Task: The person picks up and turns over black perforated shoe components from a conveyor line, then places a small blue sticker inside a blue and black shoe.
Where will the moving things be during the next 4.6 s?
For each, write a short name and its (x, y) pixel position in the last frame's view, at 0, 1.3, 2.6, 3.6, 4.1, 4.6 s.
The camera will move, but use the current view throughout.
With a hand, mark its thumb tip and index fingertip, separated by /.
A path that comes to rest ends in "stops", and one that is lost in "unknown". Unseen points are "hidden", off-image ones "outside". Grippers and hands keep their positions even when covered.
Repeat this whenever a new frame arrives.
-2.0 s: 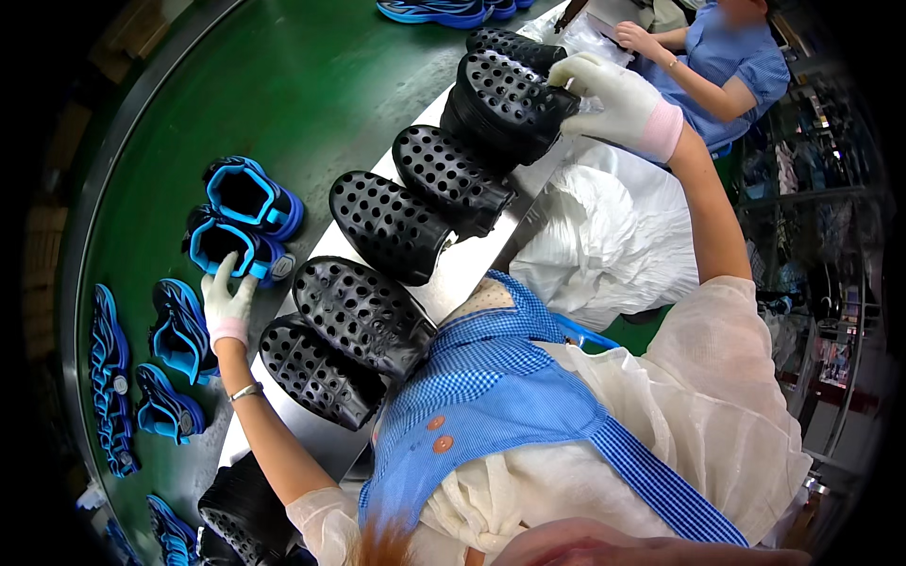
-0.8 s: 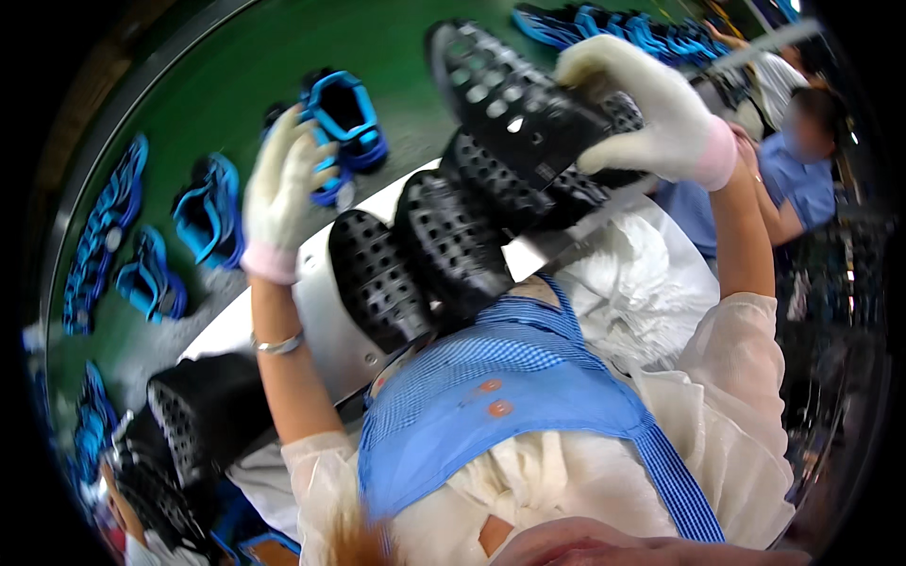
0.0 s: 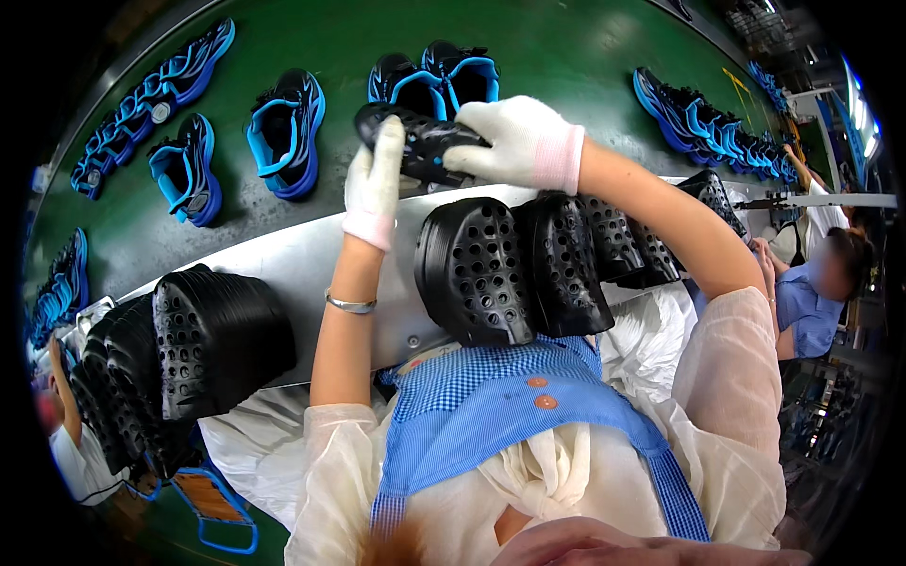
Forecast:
black perforated shoe insert: hidden hidden (719, 206) (720, 203) (744, 173) (448, 129)
blue and black shoe with tag: (405, 85) (391, 101) (381, 97) (355, 101) stops
left hand: (389, 117)/(406, 133) (454, 158)/(438, 157) (397, 125)/(389, 88) (437, 144)/(435, 117) (459, 135)/(456, 107) (462, 128)/(481, 114)
right hand: (448, 160)/(483, 142) (419, 112)/(424, 109) (726, 235)/(739, 221) (732, 239)/(742, 224) (753, 210)/(767, 195) (521, 164)/(521, 121)

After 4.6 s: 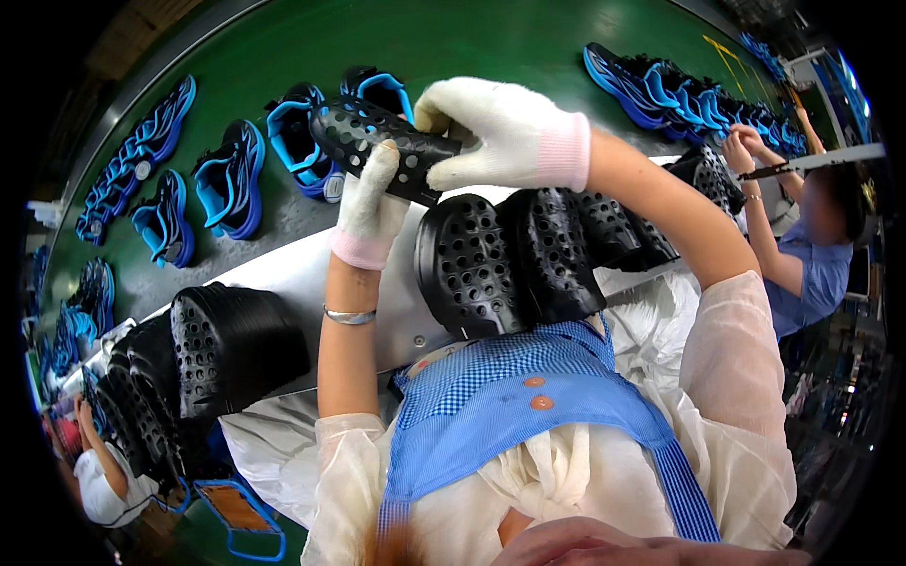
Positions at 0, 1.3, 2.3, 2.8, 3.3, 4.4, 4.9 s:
black perforated shoe insert: (715, 178) (715, 178) (715, 178) (715, 178) (715, 178) (715, 178) (737, 199)
blue and black shoe: (377, 93) (369, 109) (369, 112) (376, 123) (363, 127) (354, 121) (328, 129)
blue and black shoe with tag: (630, 88) (630, 88) (630, 88) (619, 90) (605, 90) (488, 93) (474, 87)
blue and black shoe: hidden hidden (667, 84) (661, 81) (639, 76) (590, 104) (590, 104)
left hand: (382, 144)/(410, 123) (428, 144)/(420, 139) (428, 153)/(404, 161) (410, 153)/(392, 167) (410, 157)/(387, 169) (366, 147)/(351, 107) (481, 123)/(481, 101)
right hand: (443, 170)/(439, 123) (388, 119)/(402, 114) (389, 126)/(397, 119) (646, 95)/(656, 89) (612, 104)/(622, 102) (767, 215)/(767, 204) (744, 242)/(748, 218)

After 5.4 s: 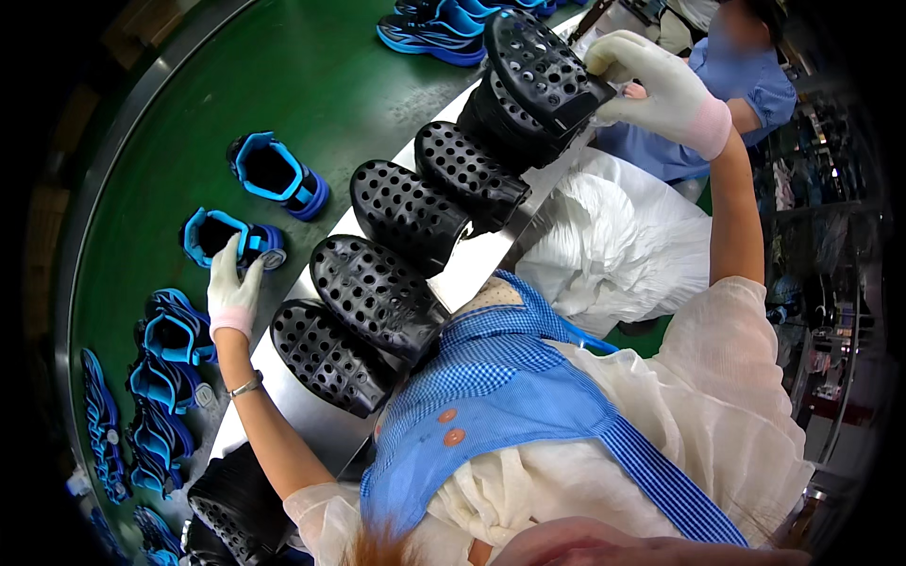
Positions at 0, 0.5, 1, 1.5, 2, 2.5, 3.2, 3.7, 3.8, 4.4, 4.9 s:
black perforated shoe insert: (542, 68) (237, 286) (242, 288) (243, 211) hidden hidden hidden hidden hidden hidden hidden
black perforated shoe insert: hidden hidden hidden hidden hidden hidden hidden (569, 53) (567, 54) (565, 50) (306, 110)
blue and black shoe with tag: (226, 241) (189, 260) (189, 260) (194, 268) (205, 259) (205, 260) (218, 255) (208, 272) (205, 273) (197, 289) (197, 289)
left hand: (251, 259)/(233, 238) (169, 310)/(183, 263) (175, 307)/(191, 284) (264, 267)/(237, 252) (269, 248)/(265, 248) (273, 253)/(269, 251) (262, 249)/(263, 262) (232, 303)/(207, 277) (230, 294)/(203, 267) (255, 268)/(235, 246) (251, 227)/(243, 188)
right hand: (604, 109)/(591, 68) (258, 301)/(228, 268) (236, 323)/(253, 286) (223, 234)/(237, 199) (227, 253)/(233, 236) (226, 246)/(226, 238) (267, 185)/(279, 168) (591, 69)/(591, 47) (591, 76)/(591, 52) (597, 67)/(600, 46) (382, 88)/(369, 42)

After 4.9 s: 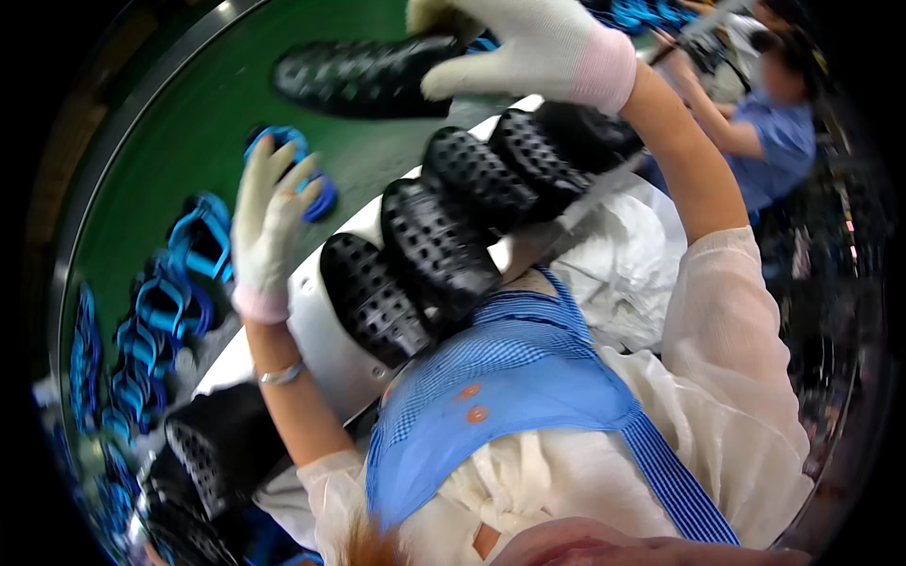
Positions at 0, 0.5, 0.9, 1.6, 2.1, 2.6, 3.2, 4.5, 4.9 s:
black perforated shoe insert: (368, 76) (274, 213) (297, 177) hidden hidden hidden hidden hidden hidden
blue and black shoe: (290, 167) (290, 167) (290, 167) (287, 161) (280, 160) (292, 157) (287, 168) (280, 177) (264, 177)
blue and black shoe with tag: (492, 51) (492, 51) (492, 51) (492, 51) (492, 51) (492, 51) (486, 66) (356, 125) (356, 125)
blue and black shoe: (524, 27) (524, 27) (524, 27) (524, 27) (524, 27) (524, 27) (504, 32) (395, 100) (395, 100)
left hand: (283, 183)/(282, 142) (266, 213)/(288, 185) (315, 191)/(306, 181) (357, 175)/(347, 179) (349, 176)/(343, 188) (349, 182)/(337, 203) (332, 192)/(320, 206) (305, 201)/(284, 181) (351, 174)/(340, 147)
right hand: (453, 73)/(449, 25) (303, 209)/(321, 171) (321, 172)/(351, 147) (311, 161)/(317, 154) (303, 164)/(301, 157) (321, 145)/(331, 140) (515, 56)/(530, 47) (686, 110)/(682, 101) (683, 136)/(680, 116)

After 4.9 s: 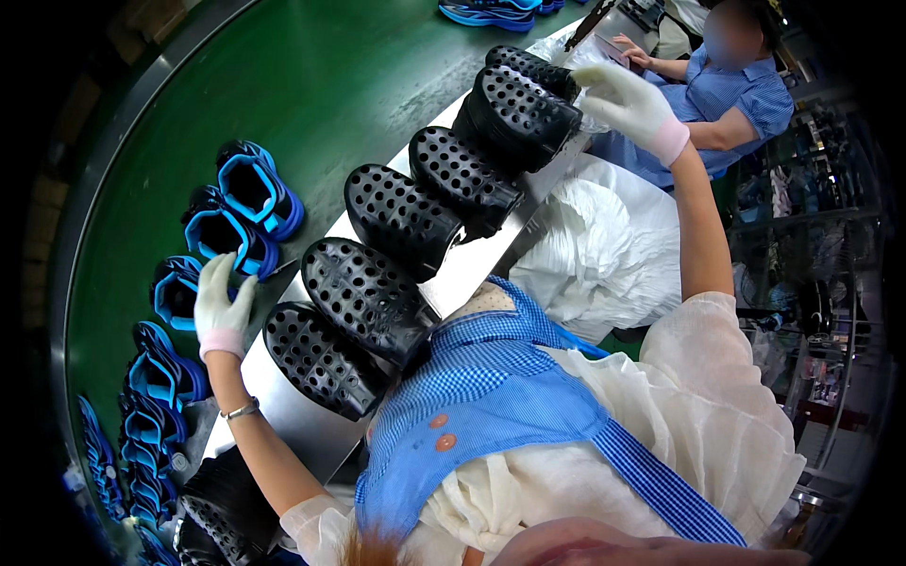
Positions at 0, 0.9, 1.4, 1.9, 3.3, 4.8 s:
black perforated shoe insert: (524, 100) (523, 100) (544, 92) (250, 269) hidden hidden
blue and black shoe with tag: (226, 236) (222, 237) (219, 238) (171, 283) (219, 237) (211, 257)
left hand: (248, 278)/(231, 254) (251, 256)/(237, 249) (249, 263)/(228, 244) (172, 284)/(200, 230) (283, 234)/(274, 236) (243, 273)/(227, 268)
right hand: (586, 106)/(577, 82) (573, 132)/(563, 99) (590, 129)/(588, 95) (299, 268)/(256, 238) (240, 235)/(243, 223) (578, 58)/(577, 42)

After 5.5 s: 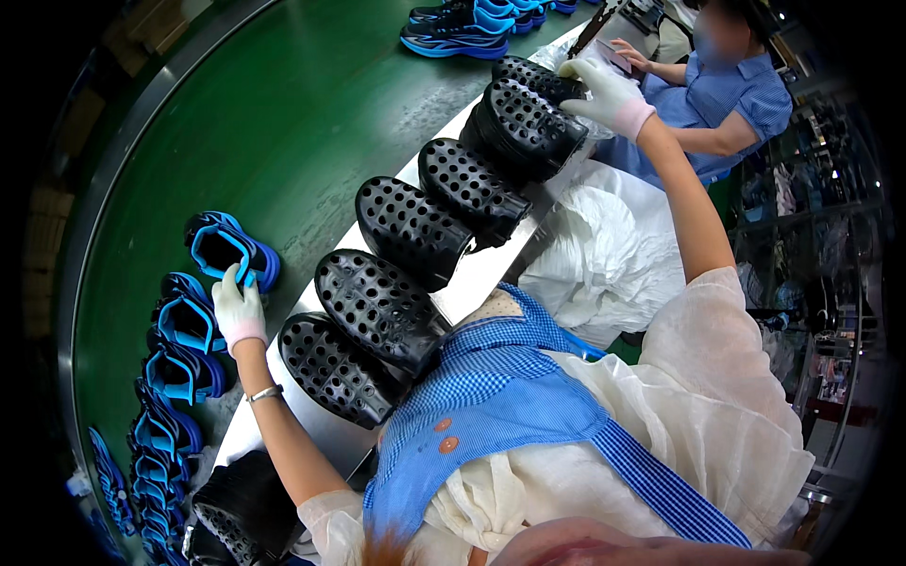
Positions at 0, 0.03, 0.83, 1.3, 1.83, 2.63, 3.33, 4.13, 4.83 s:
black perforated shoe insert: (538, 76) (537, 76) (548, 71) (260, 220) (245, 293) (223, 247) hidden hidden hidden
blue and black shoe: (231, 250) (230, 251) (235, 255) (205, 265) (205, 265) (208, 273) (212, 266) (229, 268) (231, 273)
left hand: (248, 280)/(234, 264) (247, 280)/(234, 264) (255, 276)/(248, 261) (238, 293)/(222, 242) (226, 309)/(239, 277) (269, 267)/(264, 255) (286, 269)/(275, 267) (274, 270)/(266, 282) (271, 281)/(260, 295)
right hand: (567, 101)/(566, 72) (567, 101)/(566, 72) (578, 91)/(581, 63) (314, 214)/(288, 163) (259, 298)/(268, 261) (222, 258)/(240, 237) (233, 273)/(232, 267) (331, 100)/(340, 89) (483, 46)/(489, 42)

